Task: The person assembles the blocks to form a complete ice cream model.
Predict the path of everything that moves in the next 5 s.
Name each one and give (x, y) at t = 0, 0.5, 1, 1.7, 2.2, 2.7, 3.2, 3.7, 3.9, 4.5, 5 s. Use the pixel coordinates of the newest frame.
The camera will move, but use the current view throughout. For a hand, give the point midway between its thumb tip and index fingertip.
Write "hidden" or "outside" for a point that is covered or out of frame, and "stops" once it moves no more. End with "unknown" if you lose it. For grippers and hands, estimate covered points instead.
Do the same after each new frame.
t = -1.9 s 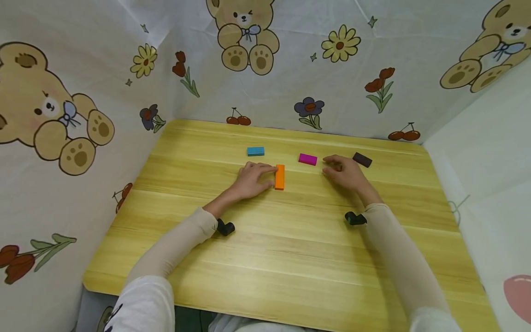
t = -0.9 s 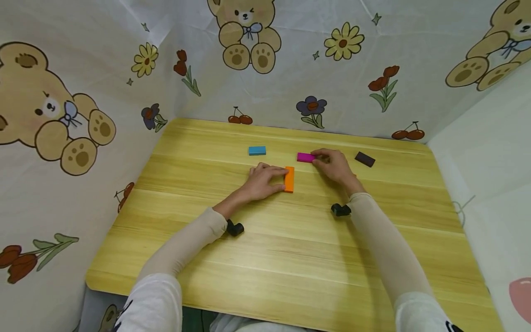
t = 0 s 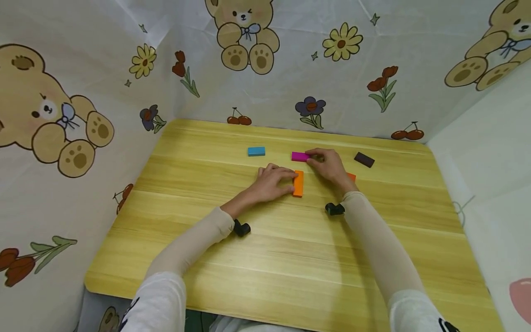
magenta block: (300, 157) (300, 157) (300, 157) (301, 158) (301, 162) (300, 164) stops
left hand: (300, 180) (296, 154) (298, 153) (299, 156) (298, 159) (298, 162) (297, 164) (297, 166) (298, 165) (306, 182) (306, 182)
right hand: (310, 156) (310, 156) (310, 156) (310, 158) (311, 161) (310, 164) (309, 167) (309, 168) (313, 167) (353, 174) (355, 176)

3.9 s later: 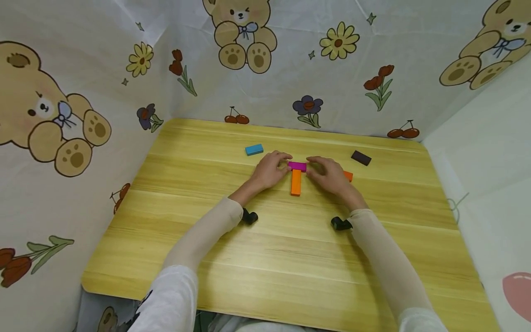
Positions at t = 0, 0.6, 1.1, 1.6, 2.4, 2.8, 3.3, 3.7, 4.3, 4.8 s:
short red-orange block: (348, 176) (348, 176) (341, 174) (338, 170) (332, 162) (328, 159) (329, 158) (325, 158) (318, 155) (313, 153)
left hand: (296, 164) (303, 180) stops
right hand: (311, 166) (351, 172) (352, 174) (349, 170) (343, 161) (340, 158) (340, 157) (336, 155) (330, 153) (325, 152)

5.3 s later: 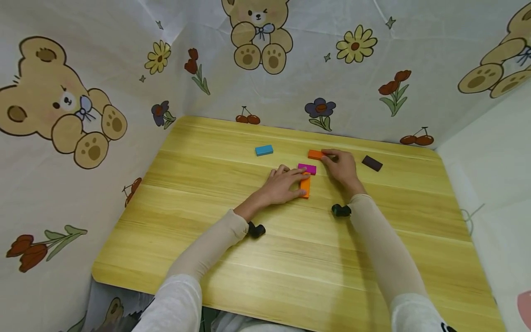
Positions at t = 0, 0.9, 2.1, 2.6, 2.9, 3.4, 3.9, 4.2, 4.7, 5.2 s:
short red-orange block: (317, 155) (308, 153) (308, 158) stops
right hand: (326, 153) (317, 151) (317, 157) (317, 158) (317, 159) (317, 160) (346, 157) (376, 159) stops

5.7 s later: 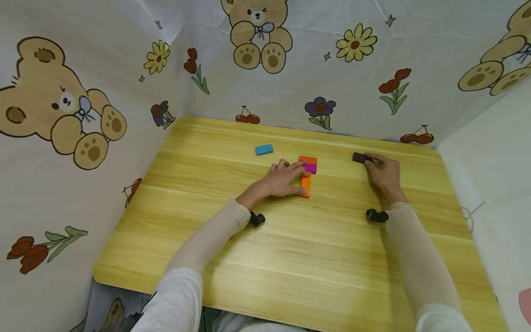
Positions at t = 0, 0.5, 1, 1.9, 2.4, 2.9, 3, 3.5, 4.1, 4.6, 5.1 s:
dark brown block: (362, 159) (356, 156) (350, 154) (337, 152) (328, 150) (317, 148) (317, 148) (309, 147) (309, 149) (308, 153) (308, 154)
right hand: (371, 157) (365, 154) (358, 152) (346, 151) (336, 148) (326, 146) (325, 146) (317, 146) (316, 148) (317, 150) (313, 158)

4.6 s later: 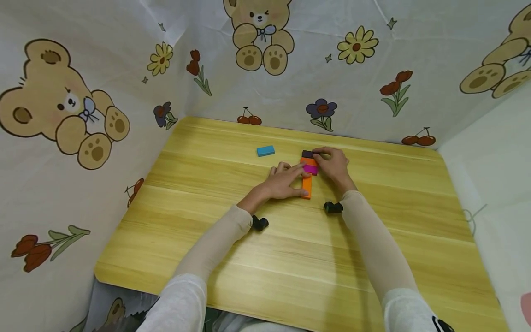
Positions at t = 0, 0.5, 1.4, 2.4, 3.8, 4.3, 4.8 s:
light blue block: (265, 150) (265, 150) (265, 150) (266, 151) (276, 143) (280, 142) (288, 142)
left hand: (313, 184) (313, 184) (305, 177) (266, 151) (275, 141) (279, 141) (287, 141)
right hand: (318, 152) (314, 159) (310, 175) stops

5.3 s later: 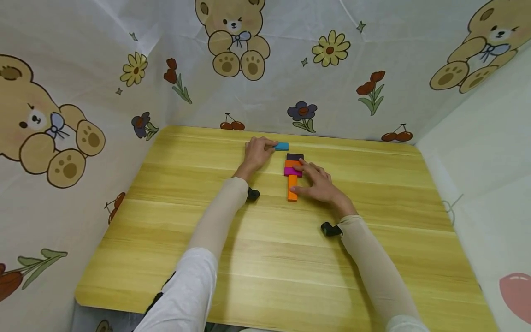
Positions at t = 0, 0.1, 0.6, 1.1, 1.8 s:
light blue block: (280, 146) (282, 147) (291, 146) (296, 147) (295, 150)
left hand: (280, 145) (282, 145) (291, 146) stops

